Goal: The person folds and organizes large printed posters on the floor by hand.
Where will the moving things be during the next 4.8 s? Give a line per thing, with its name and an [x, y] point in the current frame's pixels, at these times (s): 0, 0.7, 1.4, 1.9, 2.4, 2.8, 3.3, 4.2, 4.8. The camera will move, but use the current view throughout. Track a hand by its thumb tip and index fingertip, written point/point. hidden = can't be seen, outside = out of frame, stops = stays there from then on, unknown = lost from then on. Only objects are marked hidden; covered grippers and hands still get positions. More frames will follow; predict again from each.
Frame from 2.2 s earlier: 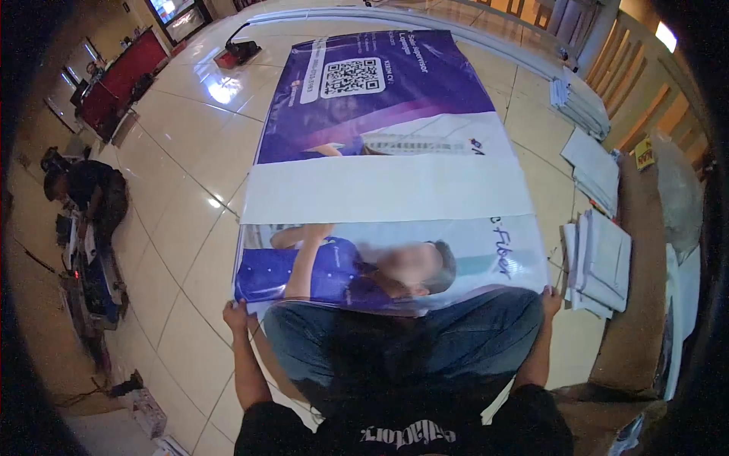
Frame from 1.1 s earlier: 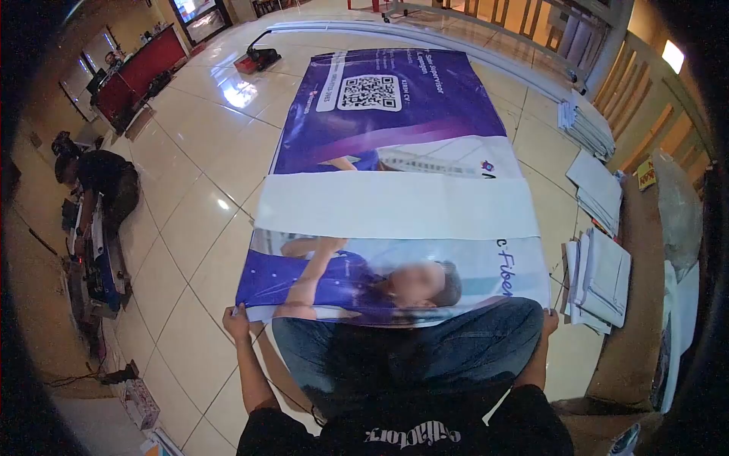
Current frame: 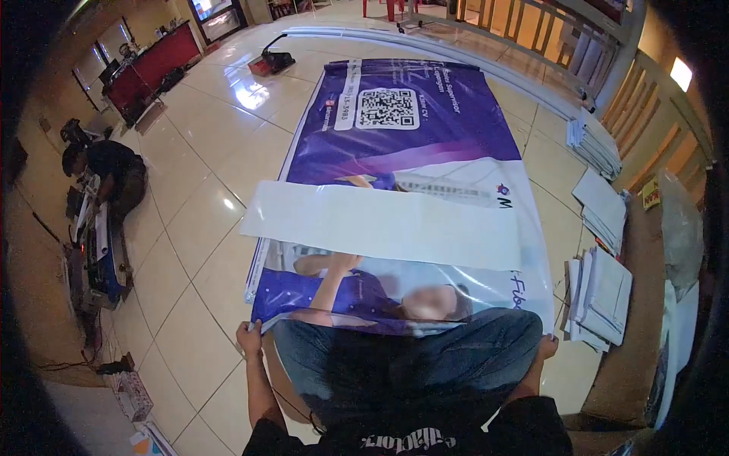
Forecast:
large purple printed poster: [401, 174] [406, 180] [392, 207] [375, 224] [400, 193] [420, 177] [412, 195] [407, 196] [427, 202]
long white paper strip: [383, 222] [383, 222] [383, 222] [383, 222] [383, 222] [383, 222] [383, 222] [393, 236] [410, 240]
left hand: [257, 321]/[254, 327] [264, 308]/[260, 312] [234, 261]/[229, 265] [214, 258]/[215, 264] [236, 285]/[237, 287] [246, 210]/[255, 212] [264, 252]/[263, 258] [272, 246]/[269, 253] [268, 248]/[265, 256]
right hand: [550, 334]/[551, 336] [549, 320]/[551, 320] [583, 265]/[584, 264] [595, 270]/[592, 267] [570, 295]/[564, 303] [573, 231]/[570, 231] [543, 279]/[542, 280] [495, 231]/[502, 239] [515, 225]/[513, 225]

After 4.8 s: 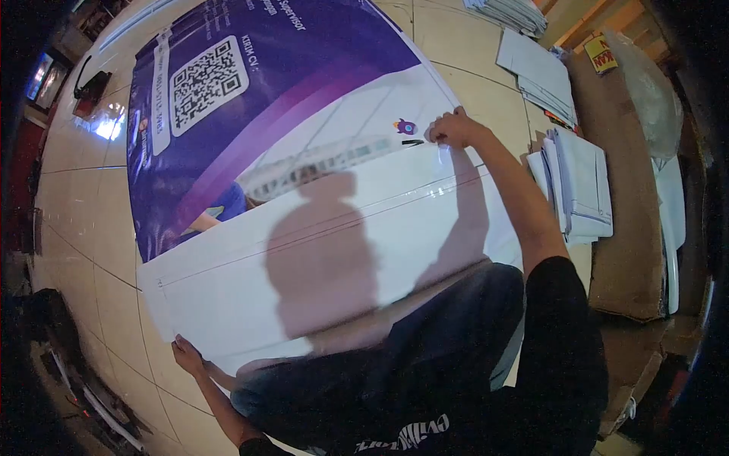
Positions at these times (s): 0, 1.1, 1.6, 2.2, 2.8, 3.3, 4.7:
large purple printed poster: [298, 177] [236, 209] [286, 180] [313, 177] [284, 184] [290, 181] [259, 200]
long white paper strip: [305, 234] [278, 248] [311, 245] [356, 239] [336, 246] [336, 246] [311, 261]
left hand: [178, 338]/[183, 343] [169, 342]/[174, 344] [181, 333]/[174, 332] [183, 335]/[175, 339] [188, 347]/[188, 348] [179, 352]/[177, 355] [196, 351]/[197, 343]
right hand: [443, 144]/[439, 144] [515, 193]/[516, 183] [486, 191]/[484, 176] [508, 179]/[517, 171] [506, 197]/[509, 197] [516, 197]/[526, 200] [516, 193]/[510, 194]

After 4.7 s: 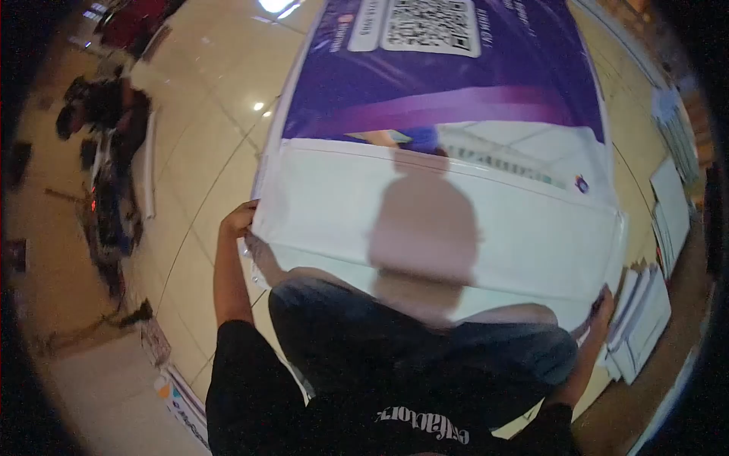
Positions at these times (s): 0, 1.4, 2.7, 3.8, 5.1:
large purple printed poster: [439, 135] [458, 149] [520, 183] [559, 210] [539, 203]
long white paper strip: [444, 214] [457, 225] [514, 267] [564, 285] [526, 263]
left hand: [265, 212]/[271, 207] [277, 225]/[278, 218] [286, 225]/[270, 217] [590, 298]/[602, 266] [591, 279]/[600, 248]
right hand: [605, 289]/[599, 287] [606, 293]/[601, 294] [611, 307]/[610, 304] [620, 310]/[628, 300] [602, 260]/[611, 248]

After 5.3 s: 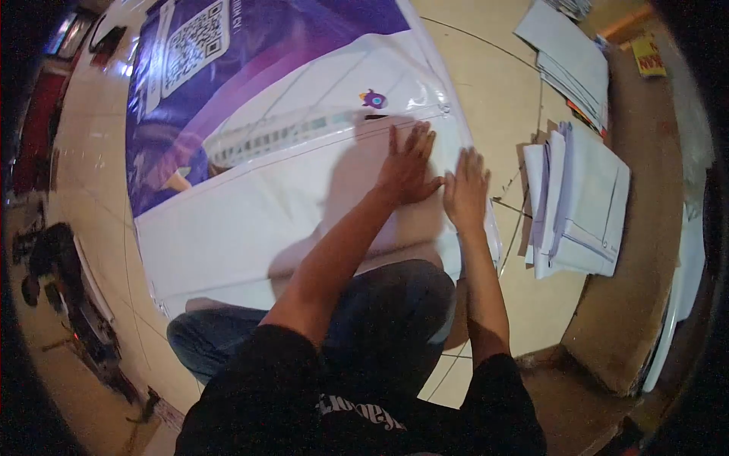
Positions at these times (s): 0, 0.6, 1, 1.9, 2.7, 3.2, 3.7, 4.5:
large purple printed poster: [279, 131] [249, 138] [218, 165] [164, 241] [116, 210] [187, 147] [177, 149] [132, 199]
left hand: [443, 178]/[431, 133] [187, 231]/[179, 220] [156, 300]/[154, 303] [146, 321]/[143, 318] [85, 297]/[87, 289] [124, 246]/[131, 249] [128, 269]/[131, 273] [102, 296]/[100, 293]
right hand: [451, 176]/[466, 152] [475, 207]/[485, 198] [486, 214]/[491, 205] [517, 242]/[518, 231] [527, 223]/[516, 204] [446, 167]/[450, 161] [443, 184]/[452, 186] [500, 201]/[498, 212]

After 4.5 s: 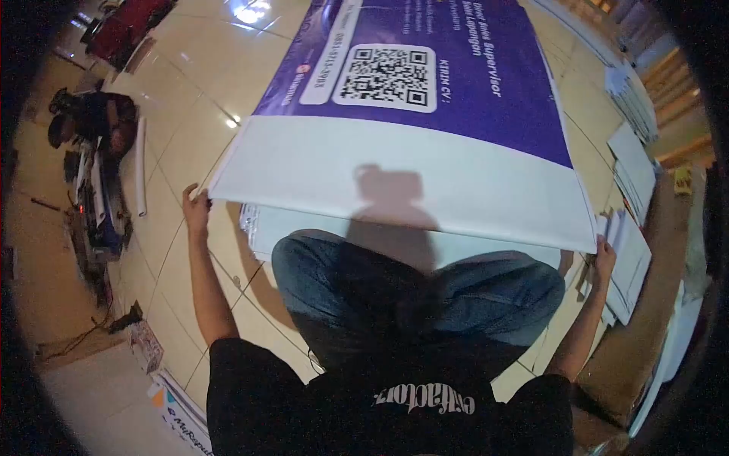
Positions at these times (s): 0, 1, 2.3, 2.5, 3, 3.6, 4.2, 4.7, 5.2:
large purple printed poster: [410, 120] [431, 83] [430, 94] [428, 92] [427, 107] [431, 170] [420, 100] [431, 107] [442, 110]
left hand: [206, 191]/[200, 187] [225, 109]/[225, 109] [255, 177]/[253, 183] [250, 175]/[247, 180] [248, 197]/[248, 200] [196, 230]/[192, 228] [252, 167]/[245, 163] [254, 170]/[250, 176] [231, 170]/[228, 174]
right hand: [601, 237]/[596, 244] [604, 172]/[599, 171] [583, 212]/[585, 208] [581, 213]/[581, 214] [579, 237]/[580, 236] [619, 267]/[619, 263] [577, 212]/[576, 208] [574, 217]/[575, 215] [592, 231]/[594, 232]

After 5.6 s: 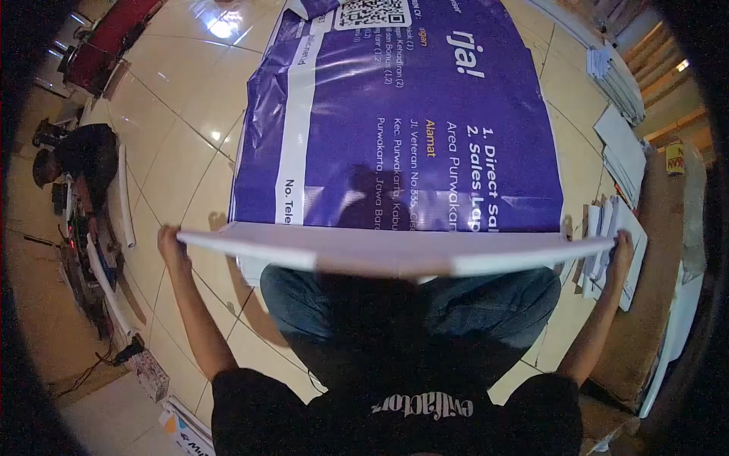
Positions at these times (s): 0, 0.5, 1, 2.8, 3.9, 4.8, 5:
large purple printed poster: [396, 205] [396, 147] [403, 179] [396, 159] [405, 191] [408, 213] [409, 238]
left hand: [175, 226]/[173, 224] [232, 219]/[233, 218] [194, 230]/[186, 230] [224, 206]/[221, 203] [173, 187]/[172, 186] [196, 227]/[191, 229] [176, 222]/[172, 222]
right hand: [620, 230]/[618, 226] [563, 233]/[561, 233] [601, 248]/[601, 246] [566, 215]/[567, 213] [623, 193]/[621, 191] [603, 243]/[603, 240] [623, 233]/[620, 230]

